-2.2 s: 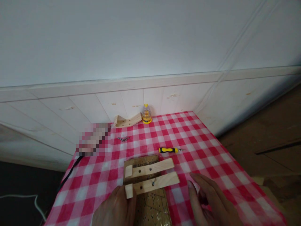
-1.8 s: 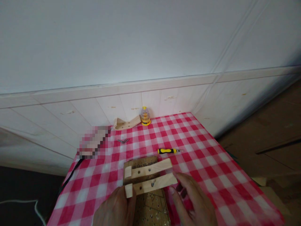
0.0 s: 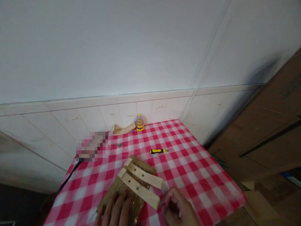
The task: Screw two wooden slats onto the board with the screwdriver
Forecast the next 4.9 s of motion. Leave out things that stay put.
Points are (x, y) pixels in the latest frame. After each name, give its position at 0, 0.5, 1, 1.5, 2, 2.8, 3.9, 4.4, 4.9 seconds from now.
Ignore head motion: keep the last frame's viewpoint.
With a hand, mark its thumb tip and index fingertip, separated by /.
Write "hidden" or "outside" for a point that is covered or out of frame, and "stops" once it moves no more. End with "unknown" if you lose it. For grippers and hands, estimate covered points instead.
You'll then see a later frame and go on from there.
yellow and black screwdriver: (159, 151) (159, 151) (161, 151) (155, 143) (145, 159) (138, 167) (138, 166) stops
right hand: (164, 204)/(166, 205) (172, 171)/(169, 168) (164, 153)/(157, 149) (154, 146)/(151, 140) (145, 163)/(145, 150) (139, 169)/(132, 160) (138, 168)/(132, 159) (138, 168)/(135, 155) (138, 169)/(134, 156)

